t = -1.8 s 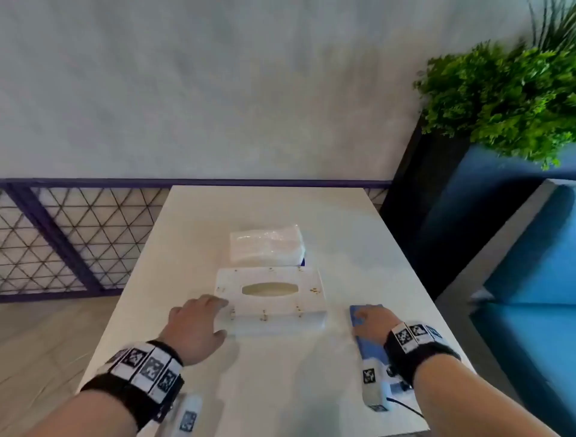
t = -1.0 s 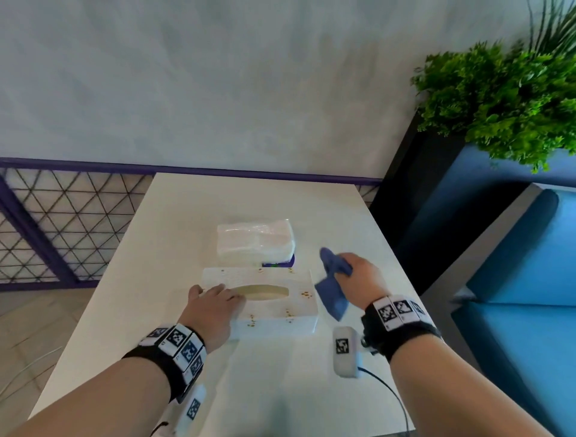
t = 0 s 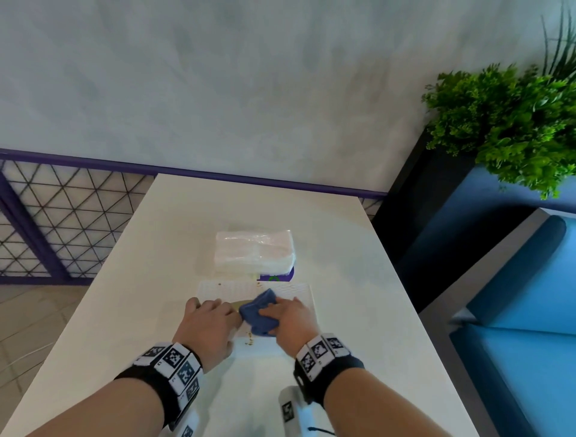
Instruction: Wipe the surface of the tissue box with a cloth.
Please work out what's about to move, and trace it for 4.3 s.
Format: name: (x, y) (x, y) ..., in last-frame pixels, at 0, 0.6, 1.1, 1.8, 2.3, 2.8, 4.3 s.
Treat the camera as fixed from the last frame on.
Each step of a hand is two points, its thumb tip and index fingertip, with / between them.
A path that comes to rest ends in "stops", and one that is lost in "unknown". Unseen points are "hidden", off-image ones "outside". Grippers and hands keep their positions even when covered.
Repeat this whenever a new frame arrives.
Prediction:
blue cloth: (259, 312) (286, 309) (352, 295) (256, 318) (259, 336) (269, 350) (256, 293)
white tissue box cover with oval slot: (256, 314) (255, 317) (243, 324) (224, 315) (231, 320) (237, 324) (242, 316)
left hand: (227, 361)/(235, 340) (224, 370)/(234, 343) (202, 323)/(237, 292) (265, 393)/(251, 337) (261, 394)/(258, 339) (260, 400)/(253, 350) (264, 387)/(240, 345)
right hand: (270, 325)/(261, 309) (302, 321)/(286, 306) (357, 306)/(349, 287) (256, 342)/(255, 318) (262, 357)/(262, 339) (274, 361)/(273, 350) (255, 314)/(257, 300)

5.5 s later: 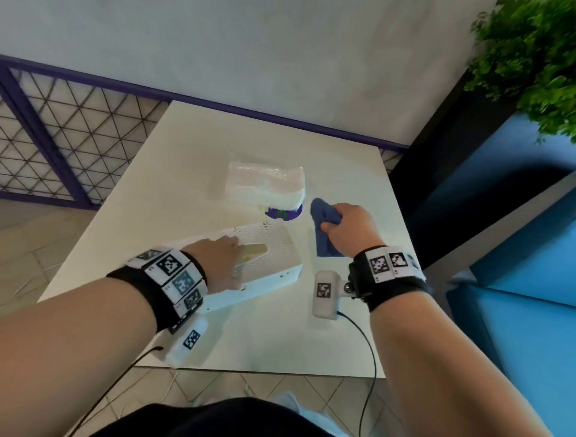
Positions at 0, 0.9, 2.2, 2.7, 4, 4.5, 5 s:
blue cloth: (325, 226) (263, 228) (213, 237) (204, 239) (278, 211) (207, 237) (203, 236)
white tissue box cover with oval slot: (247, 262) (230, 263) (213, 269) (208, 270) (230, 248) stops
left hand: (243, 285)/(245, 248) (230, 282)/(237, 273) (217, 289)/(192, 237) (215, 292)/(187, 228) (187, 251)/(193, 233) (186, 261)/(184, 222) (190, 262)/(188, 230)
right hand: (327, 222)/(327, 220) (264, 243)/(258, 220) (227, 240)/(223, 239) (216, 242)/(212, 240) (287, 209)/(281, 204) (204, 255)/(206, 244) (200, 259)/(204, 251)

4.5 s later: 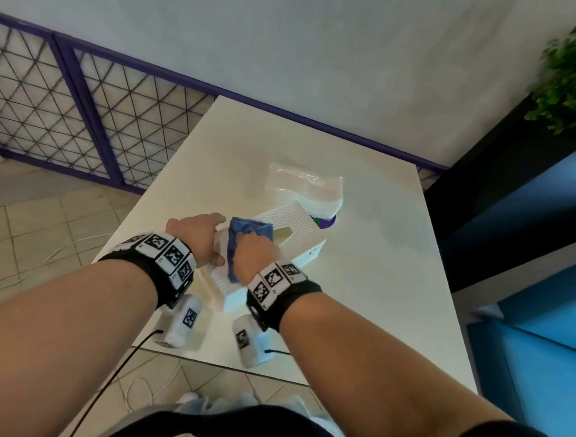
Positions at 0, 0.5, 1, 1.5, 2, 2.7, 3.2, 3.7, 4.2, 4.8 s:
blue cloth: (246, 236) (242, 234) (284, 208) (236, 239) (240, 242) (279, 248) (342, 325) (324, 269) (306, 264) (314, 249)
white tissue box cover with oval slot: (268, 246) (268, 247) (262, 253) (270, 248) (271, 254) (260, 264) (272, 263) (316, 243) (319, 226) (324, 228)
left hand: (223, 257)/(225, 218) (227, 258)/(227, 226) (228, 258)/(226, 223) (225, 252)/(226, 233) (213, 250)/(216, 245) (220, 251)/(226, 232) (265, 273)/(269, 261) (304, 244)/(309, 243) (307, 231)/(318, 229) (306, 227)/(320, 229)
right hand: (242, 254)/(243, 242) (238, 257)/(241, 249) (293, 216)/(286, 215) (232, 255)/(241, 233) (233, 259)/(233, 251) (289, 244)/(286, 241) (334, 321)/(338, 324) (323, 264)/(326, 243) (302, 275)/(313, 233) (308, 264)/(319, 220)

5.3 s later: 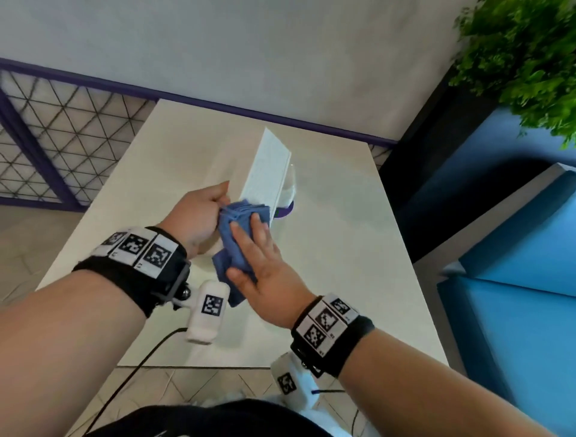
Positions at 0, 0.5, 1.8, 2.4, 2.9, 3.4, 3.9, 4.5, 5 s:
blue cloth: (238, 243) (303, 205) (264, 183) (269, 178) (243, 176) (295, 189) (217, 199) (261, 214) (258, 215)
white tissue box cover with oval slot: (255, 194) (254, 227) (250, 197) (249, 191) (255, 188) (239, 190) (272, 202) (262, 206) (262, 209)
white tissue box base tray: hidden hidden hidden hidden hidden (247, 229) (243, 233) (240, 236) (238, 238)
left hand: (234, 198)/(248, 195) (238, 223)/(255, 207) (252, 222)/(226, 172) (244, 220)/(223, 172) (252, 208)/(226, 165) (223, 224)/(209, 164) (233, 228)/(225, 167) (216, 241)/(207, 189) (220, 240)/(213, 193)
right hand: (232, 268)/(237, 220) (296, 173)/(313, 183) (262, 175)/(265, 146) (265, 175)/(275, 151) (235, 190)/(238, 161) (265, 193)/(276, 139) (218, 222)/(200, 149) (255, 200)/(256, 176) (256, 199)/(261, 182)

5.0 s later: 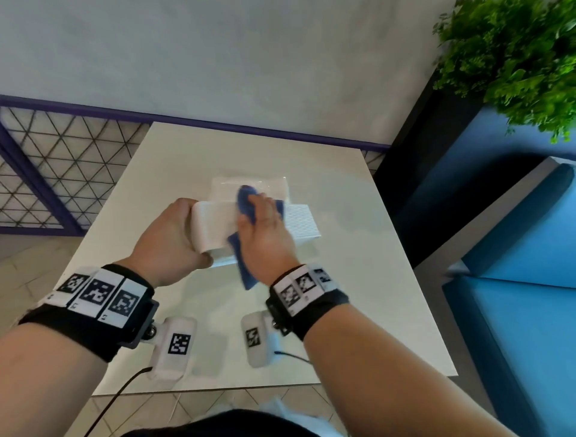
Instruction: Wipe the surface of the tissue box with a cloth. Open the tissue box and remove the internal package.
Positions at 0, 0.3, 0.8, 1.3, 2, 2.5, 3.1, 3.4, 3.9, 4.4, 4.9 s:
blue cloth: (248, 232) (283, 227) (216, 244) (229, 238) (308, 214) (209, 214) (240, 223) (278, 229) (335, 301) (342, 295) (341, 283)
white tissue box cover with oval slot: (252, 226) (236, 229) (254, 226) (258, 229) (232, 227) (220, 223) (231, 218) (241, 215) (205, 258) (226, 257) (222, 252)
white tissue box base tray: (229, 257) (236, 256) hidden hidden (239, 257) (203, 268) (219, 257) (232, 253) hidden hidden hidden
left hand: (212, 259)/(202, 214) (208, 268)/(193, 218) (216, 237)/(206, 208) (223, 246)/(213, 207) (184, 282)/(188, 226) (234, 247)/(215, 198) (229, 245)/(214, 196) (225, 252)/(212, 198) (236, 277)/(245, 249) (243, 297)/(260, 268) (233, 306)/(239, 272)
right hand: (244, 216)/(250, 199) (287, 201)/(285, 194) (210, 230)/(206, 200) (226, 223)/(226, 194) (292, 233)/(297, 168) (209, 226)/(215, 173) (248, 201)/(241, 168) (288, 199)/(285, 181) (324, 293)/(319, 274) (343, 311)/(333, 276) (244, 267)/(239, 206)

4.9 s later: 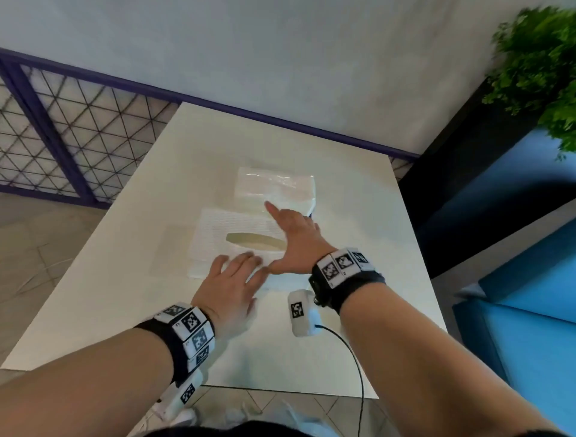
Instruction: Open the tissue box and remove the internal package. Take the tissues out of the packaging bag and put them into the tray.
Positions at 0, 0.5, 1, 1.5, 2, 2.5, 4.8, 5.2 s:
blue cloth: (367, 294) (371, 280) stops
white tissue box cover with oval slot: (248, 248) (235, 240) (240, 237) (242, 234) (240, 237) (252, 238) (337, 191) (337, 191)
white tissue box base tray: hidden hidden hidden hidden hidden (217, 258) (235, 270) (235, 270)
pack of tissues in clear plastic: (275, 191) (275, 191) (275, 191) (275, 191) (275, 191) (275, 191) hidden (161, 209)
left hand: (253, 305)/(262, 270) (230, 277)/(220, 278) (227, 266)/(233, 249) (237, 269)/(231, 240) (237, 266)/(229, 242) (211, 278)/(204, 260) unknown
right hand: (270, 266)/(271, 203) (247, 277)/(256, 201) (249, 266)/(277, 196) (243, 261)/(278, 196) (241, 261)/(274, 195) (258, 263)/(287, 202) unknown

